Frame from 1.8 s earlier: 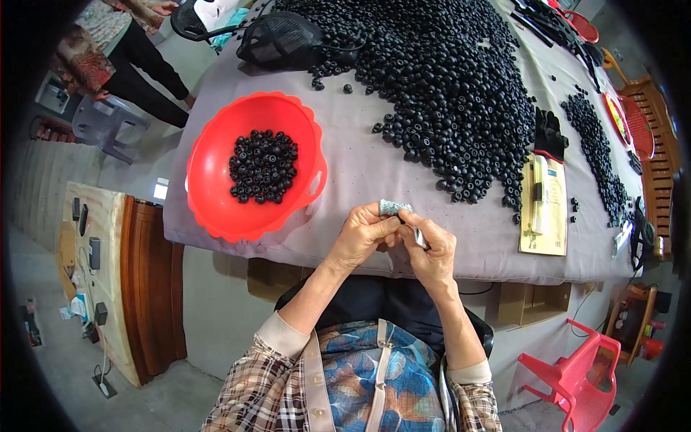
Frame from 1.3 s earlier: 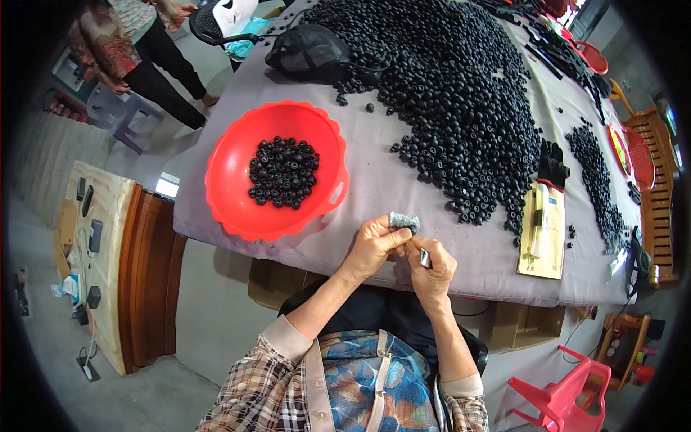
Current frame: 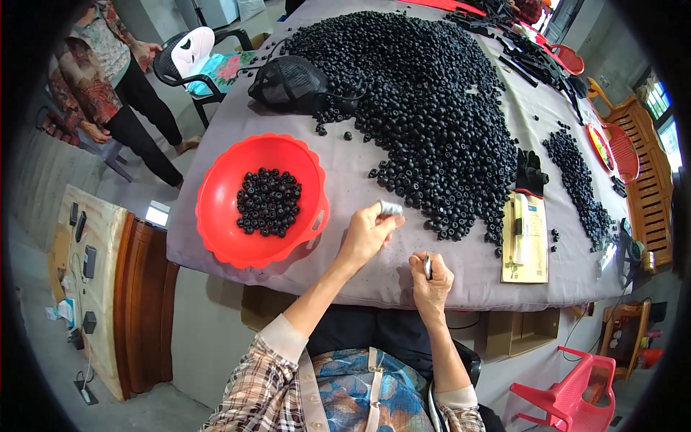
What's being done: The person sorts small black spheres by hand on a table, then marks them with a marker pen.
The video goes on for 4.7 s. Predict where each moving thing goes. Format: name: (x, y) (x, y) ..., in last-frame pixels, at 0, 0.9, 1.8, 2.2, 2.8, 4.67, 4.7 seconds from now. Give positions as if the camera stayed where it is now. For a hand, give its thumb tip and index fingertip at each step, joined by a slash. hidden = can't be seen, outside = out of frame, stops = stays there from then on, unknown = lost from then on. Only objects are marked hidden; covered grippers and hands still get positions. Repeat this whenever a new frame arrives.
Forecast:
small craft knife with white handle: (428, 267) (412, 271) (400, 265) stops
left hand: (399, 220)/(398, 216) (399, 258)/(404, 255) (391, 255)/(396, 248) stops
right hand: (415, 257)/(416, 258) (400, 264)/(407, 255) (399, 272)/(401, 257) (398, 271)/(400, 257) (398, 272)/(396, 263) stops

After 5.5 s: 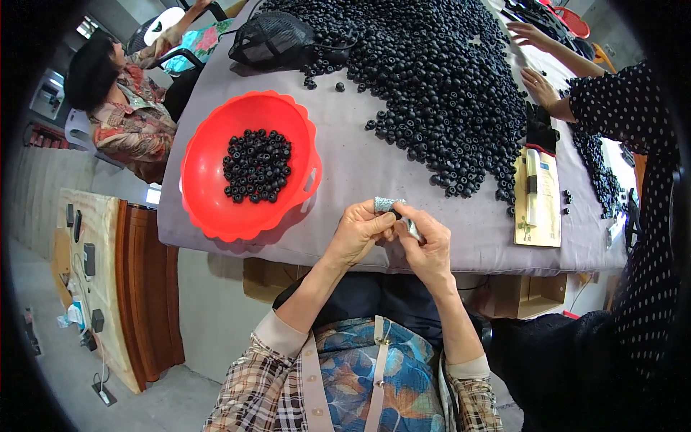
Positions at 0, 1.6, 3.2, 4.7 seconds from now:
left hand: (392, 214)/(398, 208) (392, 213)/(398, 206) (399, 212)/(407, 204) (383, 188)/(378, 183)
right hand: (401, 227)/(400, 205) (399, 222)/(400, 206) (409, 227)/(411, 208) (420, 225)/(417, 215)

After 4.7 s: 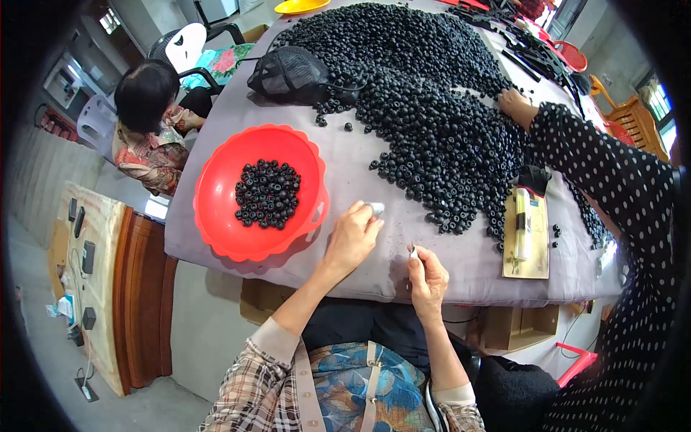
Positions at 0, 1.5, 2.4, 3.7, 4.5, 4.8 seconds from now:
small craft knife with white handle: (412, 254) (418, 238) (395, 231) (385, 224) stops
black work glove with red cuff: (532, 179) (532, 179) (532, 179) (538, 214) (542, 224) (542, 224)
small black plastic sphere: hidden (376, 221) (396, 262) (390, 258) stops
left hand: (379, 224)/(374, 218) (378, 219)/(383, 218) (399, 265)/(405, 261) (389, 259)/(397, 252) stops
right hand: (412, 258)/(409, 249) (414, 245)/(417, 235) unknown

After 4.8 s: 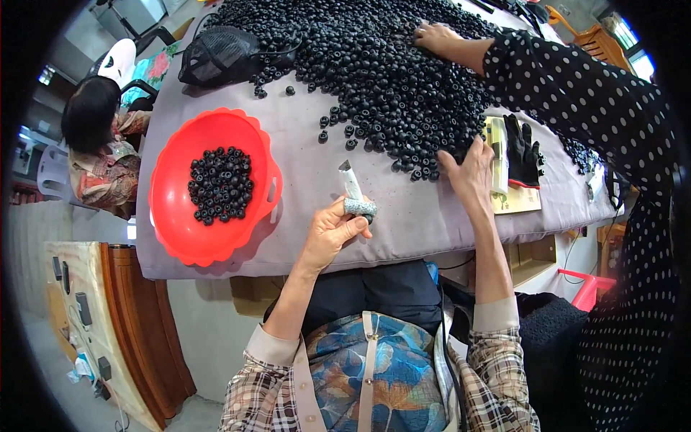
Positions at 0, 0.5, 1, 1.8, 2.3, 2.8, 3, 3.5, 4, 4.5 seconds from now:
small craft knife with white handle: (350, 183) (349, 186) (345, 189) (347, 183) (345, 183) (343, 186) (340, 187) (336, 188) stops
small black plastic sphere: (367, 218) (366, 221) (363, 225) (364, 219) (363, 220) (361, 222) (357, 222) stops
left hand: (364, 220)/(369, 207) (363, 224)/(369, 208) (362, 225)/(368, 212) (361, 220)/(367, 204) (359, 220)/(365, 204) (356, 222)/(364, 207) (355, 223)/(363, 211) (349, 224)/(358, 213) stops
right hand: (444, 154)/(477, 139) (441, 107)/(470, 103) (468, 82)/(472, 86) (475, 182)/(487, 164) (466, 136)/(481, 125) (433, 120)/(425, 95) (436, 104)/(431, 83) (458, 76)/(449, 63) (493, 72)/(487, 60) (507, 85)/(511, 74)

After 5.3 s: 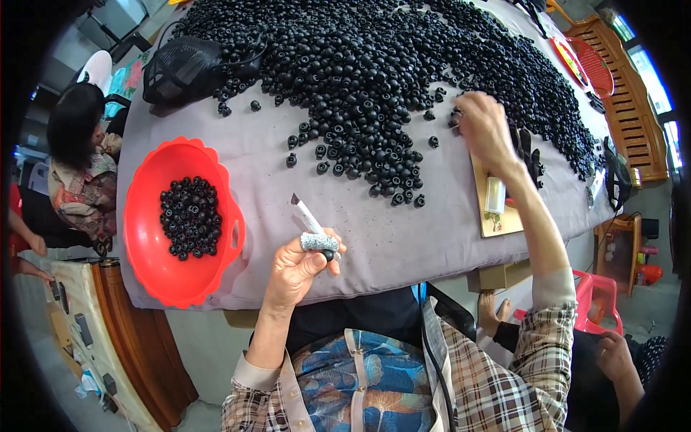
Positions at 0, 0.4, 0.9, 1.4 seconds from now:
right hand: (461, 117)/(455, 104) (442, 98)/(437, 88) (482, 74)/(477, 68) (524, 74)/(523, 68)

